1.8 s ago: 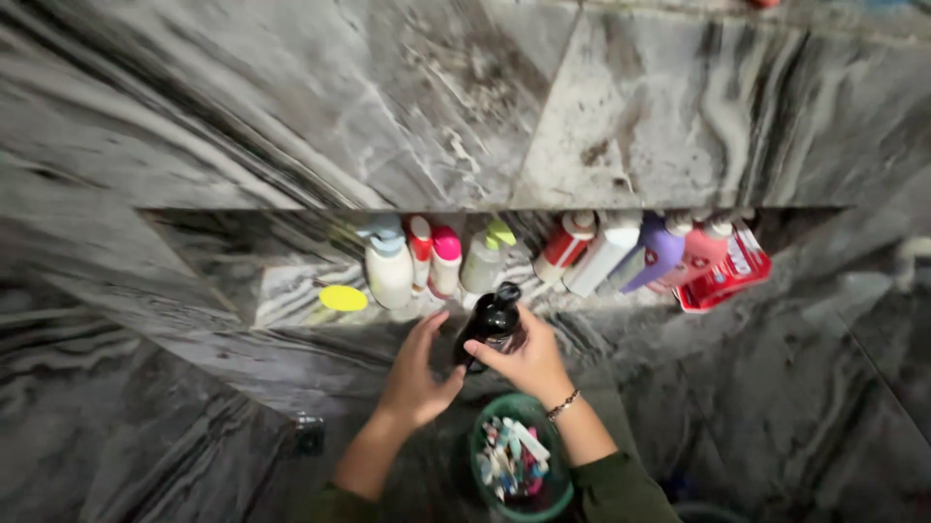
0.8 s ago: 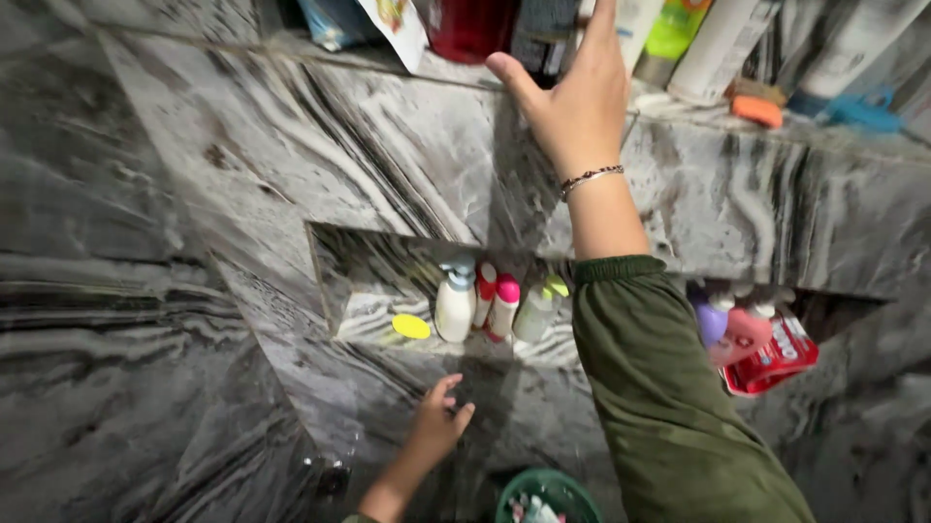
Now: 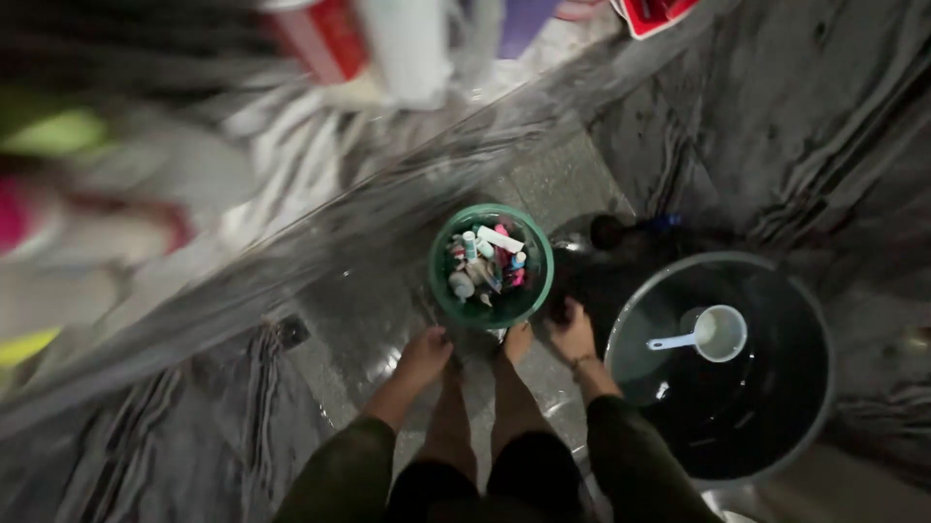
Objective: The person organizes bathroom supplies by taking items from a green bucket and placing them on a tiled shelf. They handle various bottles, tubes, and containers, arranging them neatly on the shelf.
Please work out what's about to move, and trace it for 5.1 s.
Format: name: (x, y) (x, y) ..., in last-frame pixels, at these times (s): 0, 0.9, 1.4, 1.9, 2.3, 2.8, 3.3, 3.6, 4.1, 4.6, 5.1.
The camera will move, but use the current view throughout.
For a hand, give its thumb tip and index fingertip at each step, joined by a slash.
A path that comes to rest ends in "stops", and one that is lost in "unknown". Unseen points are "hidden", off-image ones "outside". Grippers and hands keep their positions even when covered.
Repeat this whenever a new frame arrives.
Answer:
white tube with green cap: (499, 240) (499, 240) (508, 225) (514, 227) (517, 222) (521, 221) (519, 223) (523, 225) (555, 220) (501, 183) outside
cup of toothbrushes and razors: (458, 250) (458, 250) (458, 250) (453, 252) (473, 240) (472, 243) (463, 257) (463, 254) (467, 261) (385, 306) (158, 428)
left hand: (454, 343)/(446, 327) (441, 280)/(438, 277) (446, 276)/(444, 275) (445, 269)/(441, 270) (452, 256)/(444, 254) (441, 253)/(442, 253) (447, 271)/(445, 267) (441, 276)/(438, 270) (440, 288)/(440, 284) (393, 295)/(392, 294) (285, 314)/(292, 313)
right hand: (540, 314)/(564, 289) (493, 267)/(493, 259) (495, 264)/(498, 264) (505, 275)/(506, 271) (504, 271)/(507, 268) (508, 270)/(512, 266) (504, 270)/(508, 268) (511, 276)/(514, 273) (548, 286)/(548, 285) (569, 202)/(565, 187) outside

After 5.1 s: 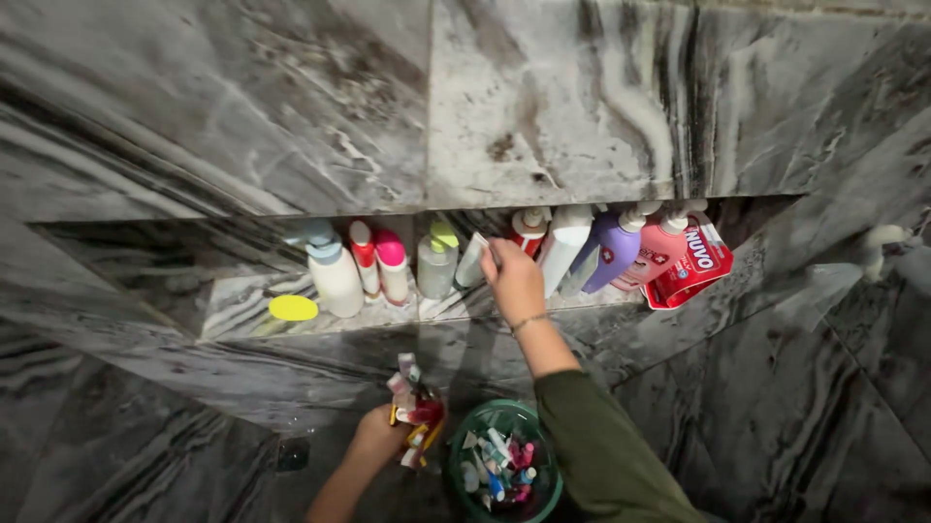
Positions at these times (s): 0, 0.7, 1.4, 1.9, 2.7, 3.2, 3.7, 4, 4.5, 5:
white tube with green cap: (471, 261) (470, 228) outside hidden hidden hidden hidden hidden hidden hidden
cup of toothbrushes and razors: (419, 418) (422, 363) (425, 333) (417, 339) (484, 360) (632, 382) (729, 390) (728, 391) (691, 393) (650, 406)
red and white pump bottle: (528, 232) (528, 232) (528, 232) (528, 232) (528, 232) (528, 232) (528, 232) (528, 232) (528, 232) (519, 309)
left hand: (416, 418)/(414, 421) (418, 367)/(418, 361) (416, 336)/(420, 342) (409, 346)/(405, 347) (472, 367)/(475, 370) (609, 377)/(607, 387) (693, 380)/(677, 391) (679, 372)/(672, 374) (550, 342)/(509, 330) (512, 323)/(475, 302)
right hand: (483, 251)/(489, 245) (467, 240)/(475, 231) outside unknown

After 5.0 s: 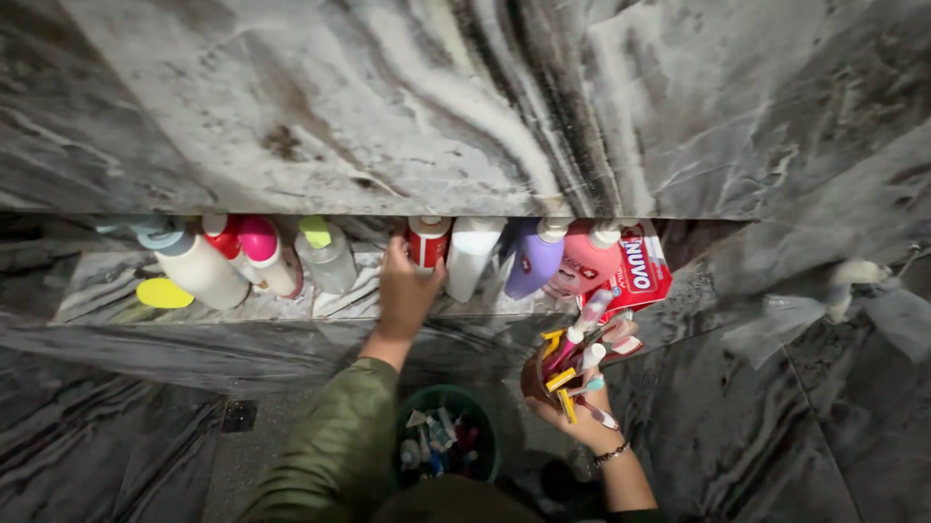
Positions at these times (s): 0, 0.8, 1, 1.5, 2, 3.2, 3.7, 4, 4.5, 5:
cup of toothbrushes and razors: (563, 369) (556, 365) (557, 365) (550, 368) (552, 372) (562, 339) (543, 313) (540, 302) (556, 276) (555, 264)
red and white pump bottle: (426, 244) (375, 242) stops
tall white bottle: (470, 257) (472, 246) (461, 241) (429, 242) (408, 253) stops
slim grey tube: (500, 270) (500, 270) (500, 270) (500, 270) (492, 263) (446, 255) stops
purple pump bottle: (534, 261) (534, 261) (534, 261) (534, 261) (534, 261) (505, 244) (507, 248) (504, 248) (490, 248) (490, 248)
pink pump bottle: (588, 260) (588, 260) (588, 260) (588, 260) (588, 260) (588, 260) (570, 242) (548, 245) (527, 249) (527, 249)
left hand: (439, 259)/(400, 230) (487, 278)/(448, 238) (476, 261)/(439, 227) (455, 265)/(401, 241) (495, 284)/(476, 249) (512, 267)/(479, 228) (511, 282)/(481, 246) (506, 283)/(483, 247) (507, 295)/(483, 262) (495, 321)/(480, 285)
right hand: (532, 402)/(553, 349) (525, 399)/(552, 345) (526, 399)/(555, 344) (521, 397)/(546, 350) (524, 401)/(550, 353) (545, 366)/(571, 315) (533, 355)/(553, 294) (527, 343)/(554, 282) (540, 306)/(557, 280) (533, 288)/(565, 268)

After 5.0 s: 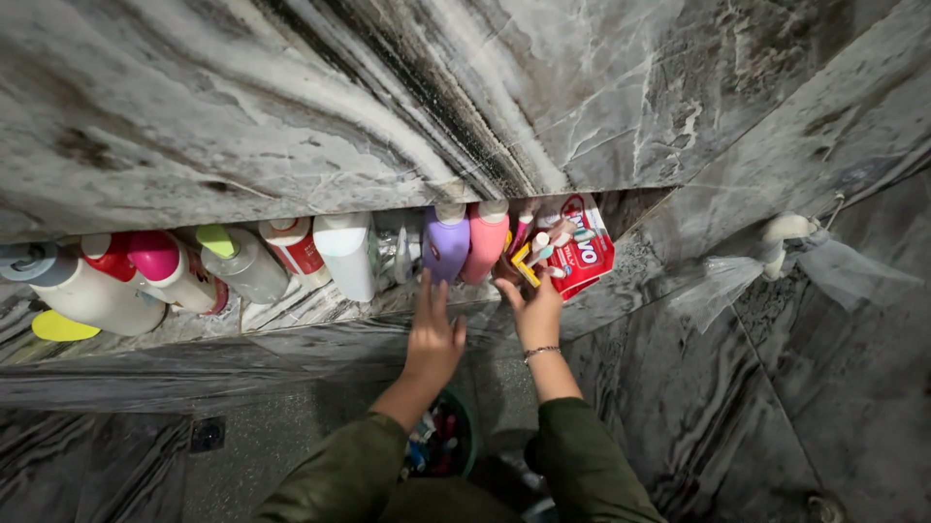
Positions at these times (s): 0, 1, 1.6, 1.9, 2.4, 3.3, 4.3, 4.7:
cup of toothbrushes and razors: (529, 259) (540, 295) stops
teal bottle with white cap: hidden (468, 430) (468, 430) (468, 430) (449, 435) (449, 435) (459, 433) (446, 409)
white bottle with pale blue pump: hidden (418, 427) (418, 427) (418, 427) (413, 427) (401, 435) (401, 453) (380, 441)
left hand: (461, 318)/(440, 283) (414, 423)/(409, 403) (406, 462)/(405, 454) (405, 452)/(403, 439) (400, 446)/(403, 438) (392, 454)/(389, 440) (389, 469)/(383, 450) (365, 459)/(357, 440)
right hand: (498, 283)/(530, 261) (508, 443)/(522, 435) (443, 484)/(457, 472) (451, 451)/(465, 442) (448, 446)/(454, 441) (448, 446)/(455, 446) (453, 454)/(462, 448) (455, 421)/(465, 414)

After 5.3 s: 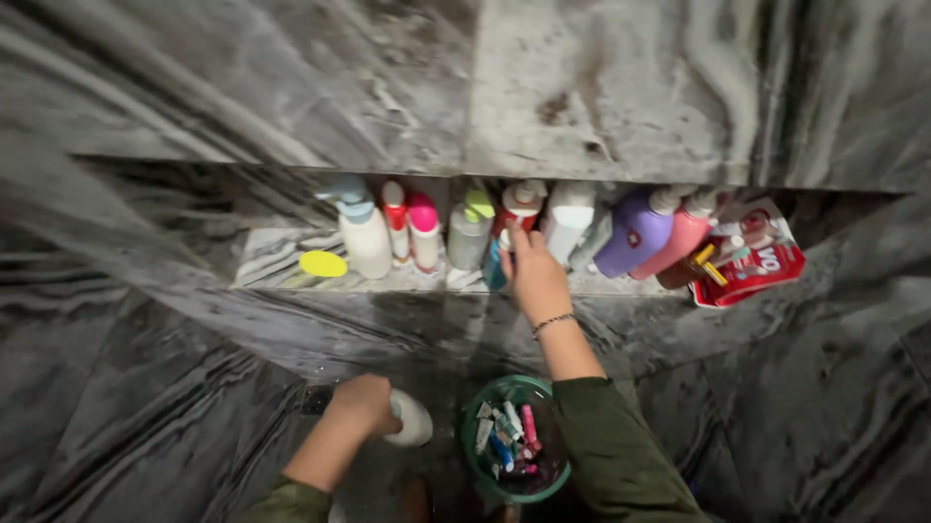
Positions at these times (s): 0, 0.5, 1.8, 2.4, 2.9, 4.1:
teal bottle with white cap: (498, 261) (472, 252) stops
white bottle with pale blue pump: (406, 418) (362, 395) (313, 391) (337, 399) (319, 289) (325, 236)
left hand: (395, 427)/(381, 408) (392, 382)/(386, 355) (361, 279)/(395, 295) (376, 290)/(404, 263) (339, 291)/(321, 260) (377, 286)/(337, 244)
right hand: (499, 251)/(511, 225) (409, 440)/(402, 337) (410, 441)/(418, 333) (393, 444)/(400, 348) (368, 335)/(398, 262) (390, 317)/(405, 280)

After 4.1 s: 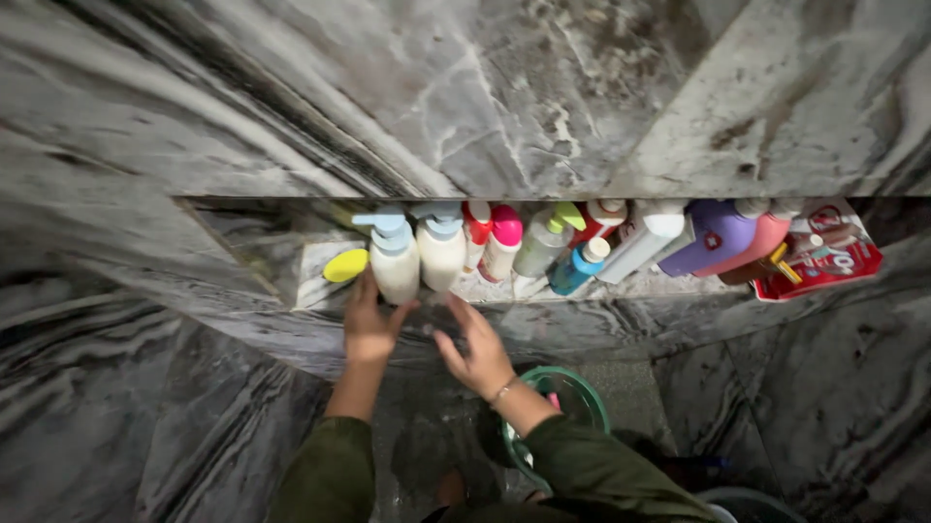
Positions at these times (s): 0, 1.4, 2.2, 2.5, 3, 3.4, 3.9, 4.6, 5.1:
white bottle with pale blue pump: (394, 263) hidden hidden hidden (368, 320) stops
green bottle: hidden hidden (534, 442) (571, 451) (642, 411) outside outside hidden hidden
bright blue bottle: (532, 445) (532, 445) (508, 449) (520, 468) (513, 422) (483, 316) (420, 322) (449, 287) (454, 302)
left hand: (417, 301)/(372, 260) (526, 467)/(523, 457) (512, 454)/(513, 465) (522, 455)/(522, 463) (542, 416)/(534, 399) (502, 347)/(483, 306) (438, 345)/(410, 313) (472, 306)/(434, 293) (477, 324)/(446, 307)
right hand: (438, 335)/(453, 296) (552, 473)/(562, 460) (531, 448)/(534, 444) (570, 456)/(575, 450) (641, 417)/(648, 410) outside unknown

